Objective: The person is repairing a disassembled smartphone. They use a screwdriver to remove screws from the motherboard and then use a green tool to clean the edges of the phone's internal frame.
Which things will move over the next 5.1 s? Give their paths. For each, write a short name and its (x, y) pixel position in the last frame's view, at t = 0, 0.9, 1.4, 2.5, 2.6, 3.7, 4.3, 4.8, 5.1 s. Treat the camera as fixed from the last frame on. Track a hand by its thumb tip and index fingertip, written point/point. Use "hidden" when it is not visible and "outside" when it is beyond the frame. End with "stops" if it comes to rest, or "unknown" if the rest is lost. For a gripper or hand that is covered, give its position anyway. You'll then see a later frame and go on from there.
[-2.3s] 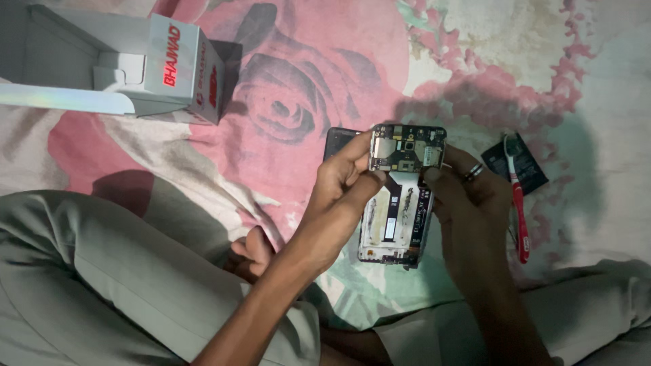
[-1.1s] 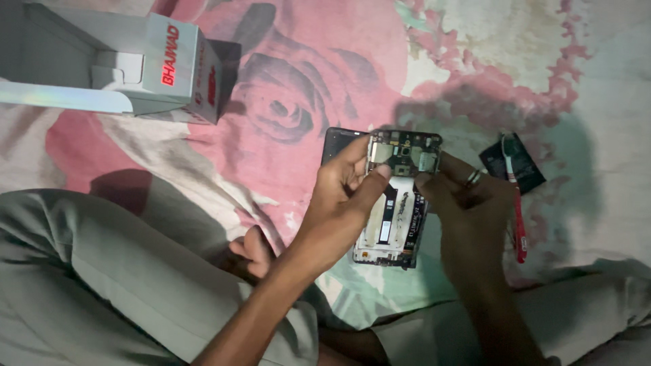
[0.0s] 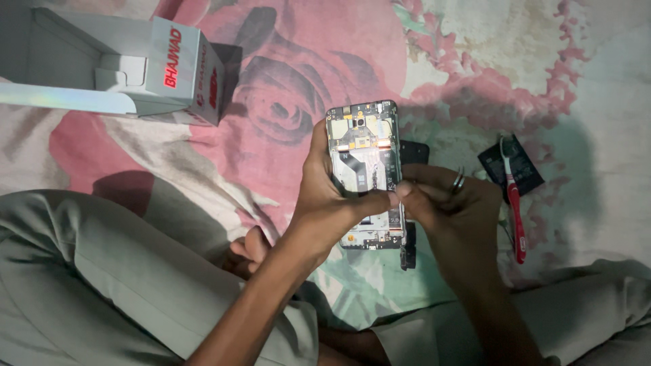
disassembled smartphone with exposed motherboard: (368, 178) (369, 185) (372, 186) (381, 192) (383, 193) (381, 203) (386, 196) (390, 199) (381, 194)
left hand: (397, 198)/(363, 127) (398, 195)/(372, 137) (406, 197)/(376, 141) (417, 201)/(383, 145) (418, 202)/(383, 144) (415, 215)/(397, 147) (422, 210)/(390, 151) (425, 215)/(400, 157) (418, 203)/(381, 150)
right hand: (401, 188)/(400, 174) (406, 185)/(404, 184) (409, 178)/(413, 179) (422, 179)/(425, 166) (421, 179)/(425, 167) (418, 188)/(423, 173) (425, 184)/(426, 176) (430, 189)/(429, 190) (420, 183)/(424, 175)

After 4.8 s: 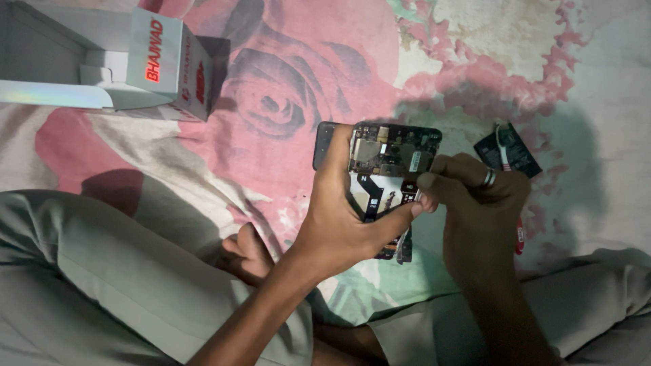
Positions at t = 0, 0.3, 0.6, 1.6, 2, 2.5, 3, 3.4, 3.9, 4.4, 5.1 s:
disassembled smartphone with exposed motherboard: (386, 192) (376, 188) (377, 189) (379, 197) (376, 197) (376, 202) (373, 198) (370, 201) (356, 217) (356, 221) (361, 214)
left hand: (421, 208)/(395, 149) (414, 196)/(375, 143) (413, 198)/(375, 142) (401, 183)/(386, 148) (400, 182)/(379, 149) (401, 188)/(380, 148) (409, 185)/(373, 148) (405, 188)/(376, 152) (388, 213)/(368, 173) (387, 219)/(369, 178) (392, 209)/(372, 163)
right hand: (425, 181)/(425, 182) (415, 175)/(419, 167) (415, 173)/(420, 164) (414, 172)/(412, 168) (415, 172)/(412, 166) (419, 179)/(416, 183) (425, 170)/(439, 149) (428, 173)/(416, 164) (424, 194)/(412, 190) (428, 203)/(403, 195) (416, 194)/(420, 170)

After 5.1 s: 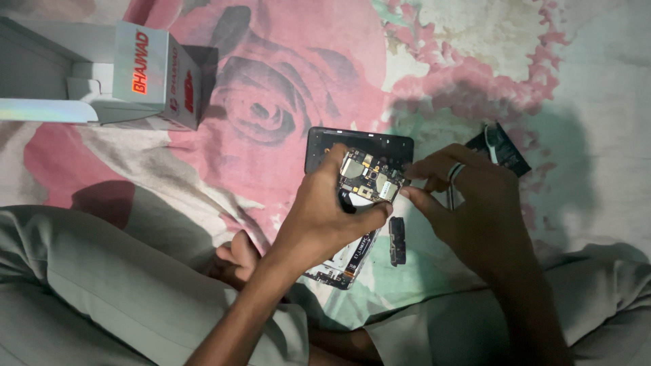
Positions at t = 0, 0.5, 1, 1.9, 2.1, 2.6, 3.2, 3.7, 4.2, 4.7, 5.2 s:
left hand: (385, 210)/(364, 166) (388, 201)/(365, 171) (392, 193)/(368, 165) (392, 192)/(367, 165) (393, 193)/(367, 164) (397, 191)/(372, 158) (395, 190)/(370, 163) (394, 191)/(371, 162) (393, 191)/(369, 160) (391, 193)/(365, 168) (390, 197)/(361, 169)

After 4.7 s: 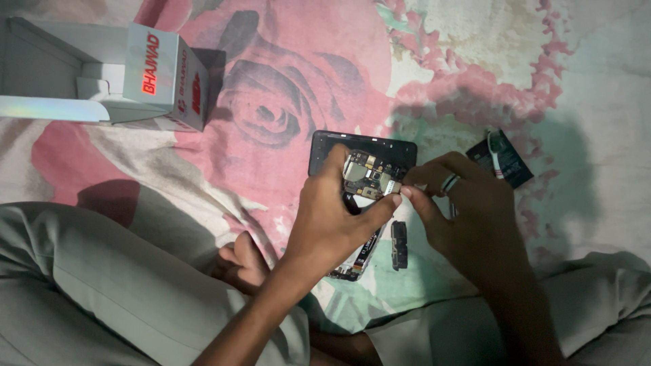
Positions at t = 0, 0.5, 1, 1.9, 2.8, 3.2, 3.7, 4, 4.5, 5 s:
disassembled smartphone with exposed motherboard: (357, 215) (356, 216) (356, 216) (346, 224) (334, 236) stops
left hand: (394, 197)/(368, 172) (393, 202)/(364, 173) (393, 201)/(364, 175) (389, 214)/(369, 173) (380, 227)/(355, 169) (378, 230)/(367, 186) (377, 233)/(364, 193) (380, 233)/(367, 193) (377, 231)/(367, 190) (374, 238)/(365, 197)
right hand: (409, 192)/(411, 181) (405, 197)/(403, 182) (407, 193)/(411, 184) (411, 200)/(404, 196) (395, 216)/(393, 212) (402, 220)/(391, 218) (398, 220)/(390, 213) (394, 222)/(398, 217) (395, 220)/(394, 212) (400, 223)/(390, 224)

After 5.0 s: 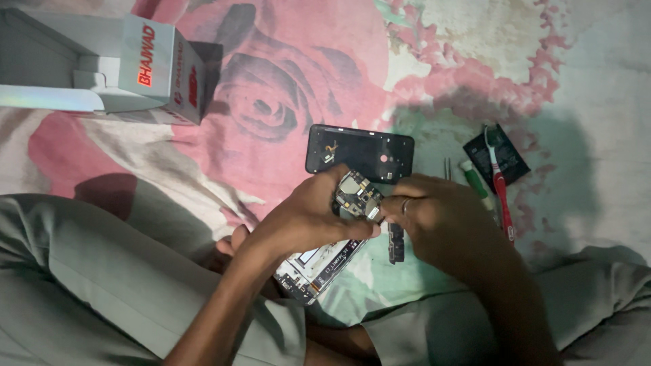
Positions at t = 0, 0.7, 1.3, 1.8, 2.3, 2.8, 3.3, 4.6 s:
disassembled smartphone with exposed motherboard: (330, 235) (334, 233) (332, 232) (335, 231) (335, 231) (335, 230) (334, 228) (343, 210)
left hand: (372, 232)/(363, 192) (377, 228)/(366, 191) (374, 226)/(363, 188) (376, 226)/(365, 186) (376, 225)/(365, 185) (375, 225)/(364, 184) (375, 219)/(369, 178) (383, 194)/(376, 176)
right hand: (398, 218)/(388, 219) (393, 216)/(396, 213) (391, 217)/(391, 208) (392, 214)/(401, 210) (394, 214)/(399, 214) (393, 213)/(395, 209) (398, 205)/(395, 203) (402, 196)/(402, 184)

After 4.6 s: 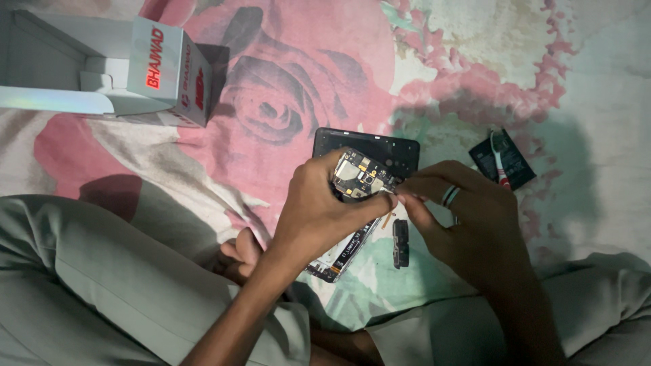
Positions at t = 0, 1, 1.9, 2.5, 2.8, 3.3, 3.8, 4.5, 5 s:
left hand: (387, 198)/(380, 180) (385, 199)/(382, 171) (383, 208)/(372, 169) (385, 212)/(361, 179) (387, 212)/(364, 188) (386, 197)/(375, 178) (389, 191)/(383, 170) (393, 193)/(388, 166) (399, 194)/(389, 167)
right hand: (406, 200)/(406, 188) (409, 196)/(412, 181) (409, 205)/(401, 198) (404, 210)/(401, 204) (404, 210)/(405, 207) (401, 200)/(403, 187) (412, 195)/(415, 168) stops

